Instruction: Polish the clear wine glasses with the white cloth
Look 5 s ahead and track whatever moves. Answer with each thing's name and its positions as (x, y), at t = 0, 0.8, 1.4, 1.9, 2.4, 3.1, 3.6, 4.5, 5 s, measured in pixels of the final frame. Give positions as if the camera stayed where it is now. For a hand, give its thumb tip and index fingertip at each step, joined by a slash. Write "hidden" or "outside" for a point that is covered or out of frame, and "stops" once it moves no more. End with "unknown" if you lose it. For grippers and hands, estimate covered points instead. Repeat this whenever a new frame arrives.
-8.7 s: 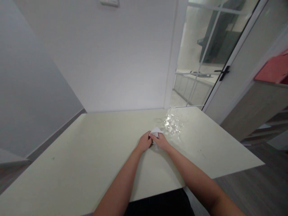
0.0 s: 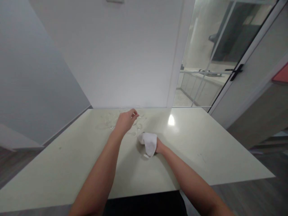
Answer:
white cloth: hidden (150, 144) (152, 140) (151, 141) (151, 142) (159, 136) (157, 137) (151, 138) (151, 141)
clear wine glass: hidden hidden hidden hidden hidden (102, 128) (108, 128) hidden hidden
clear wine glass: (135, 122) (125, 118) stops
left hand: (139, 116)/(137, 116) (115, 124)/(116, 117) (152, 147)/(154, 143) (152, 147)/(154, 144) (151, 147)/(155, 144) (108, 125)/(95, 125) (112, 125)/(99, 125) (150, 138)/(151, 128) (151, 139)/(153, 135)

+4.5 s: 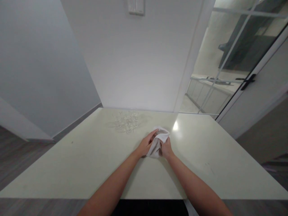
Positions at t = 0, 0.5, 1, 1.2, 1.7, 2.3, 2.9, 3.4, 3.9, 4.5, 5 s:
left hand: (157, 140)/(158, 131) (157, 142)/(160, 138) (159, 143)/(162, 142) (160, 145)/(162, 142) (159, 145)/(160, 144) (159, 145)/(160, 145) (161, 146)/(163, 144) (161, 144)/(163, 144) (162, 145)/(162, 140) (163, 146)/(162, 140) (160, 141)/(160, 141)

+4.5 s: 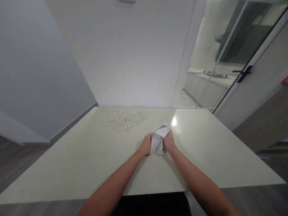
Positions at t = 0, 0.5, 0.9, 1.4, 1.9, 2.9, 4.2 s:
clear wine glass: hidden hidden (150, 133) (150, 136) (155, 140) (156, 139) (156, 145)
left hand: (162, 142)/(161, 136) (159, 137)/(158, 137) (153, 136)/(151, 134) (150, 138)/(151, 134) (155, 144)/(152, 140) (155, 143)/(153, 135) (158, 141)/(153, 137)
right hand: (160, 132)/(162, 129) (160, 133)/(161, 128) (162, 132)/(160, 128) (158, 135)/(155, 134) (158, 141)/(156, 132) (160, 137)/(159, 139) (157, 140)/(156, 138)

